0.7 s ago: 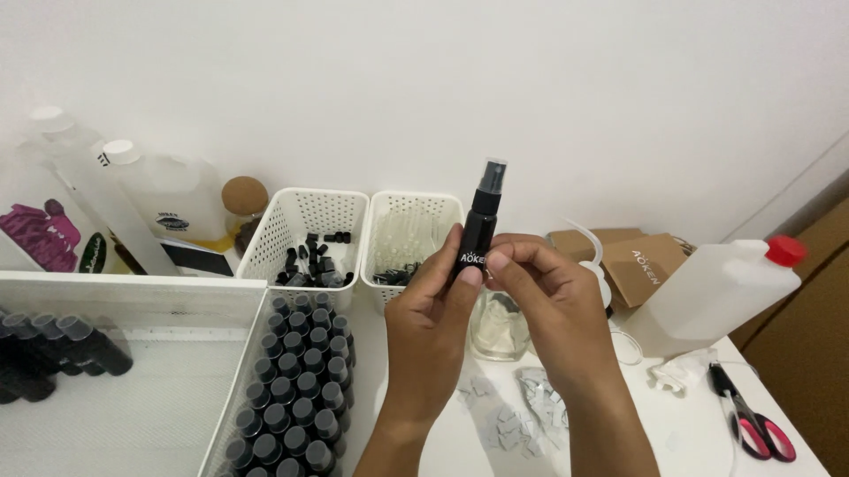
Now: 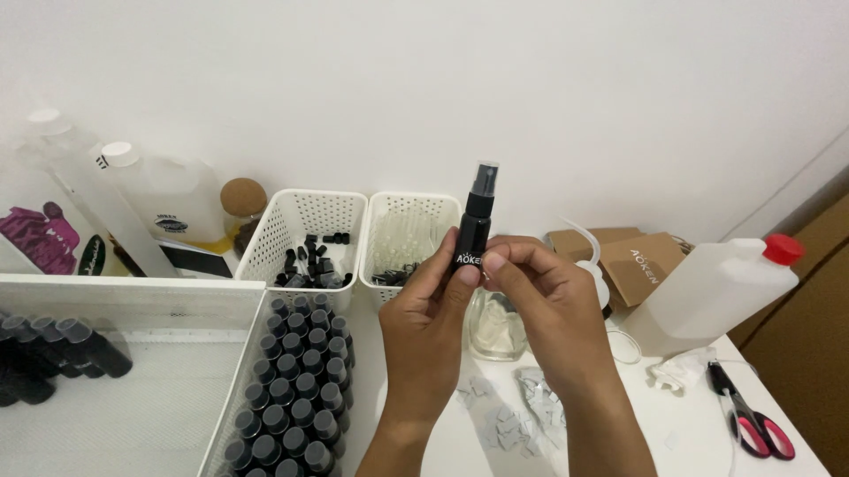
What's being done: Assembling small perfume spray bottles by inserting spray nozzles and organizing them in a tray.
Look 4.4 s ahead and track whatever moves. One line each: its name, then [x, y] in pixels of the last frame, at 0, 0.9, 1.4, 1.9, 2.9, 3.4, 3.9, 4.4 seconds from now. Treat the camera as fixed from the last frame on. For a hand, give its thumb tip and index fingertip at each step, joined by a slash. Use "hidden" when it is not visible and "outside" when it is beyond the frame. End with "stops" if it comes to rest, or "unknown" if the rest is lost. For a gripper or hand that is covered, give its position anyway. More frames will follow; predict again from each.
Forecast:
small black spray bottle with clear cap: [475, 225] [461, 224] [475, 226] [487, 246] [473, 244] [397, 242] [87, 340] [44, 363]
left hand: [472, 272]/[455, 231] [459, 271]/[443, 228] [476, 280]/[451, 231] [468, 284]/[463, 253] [467, 282]/[462, 258] [381, 283]/[389, 249] [112, 357]/[85, 339] [62, 384]/[36, 363]
right hand: [492, 261]/[483, 266] [493, 256]/[491, 259] [478, 264]/[476, 240] [484, 283]/[500, 272] [488, 271]/[479, 269] [516, 266]/[491, 260] [587, 251]/[568, 248] [589, 253]/[569, 251]

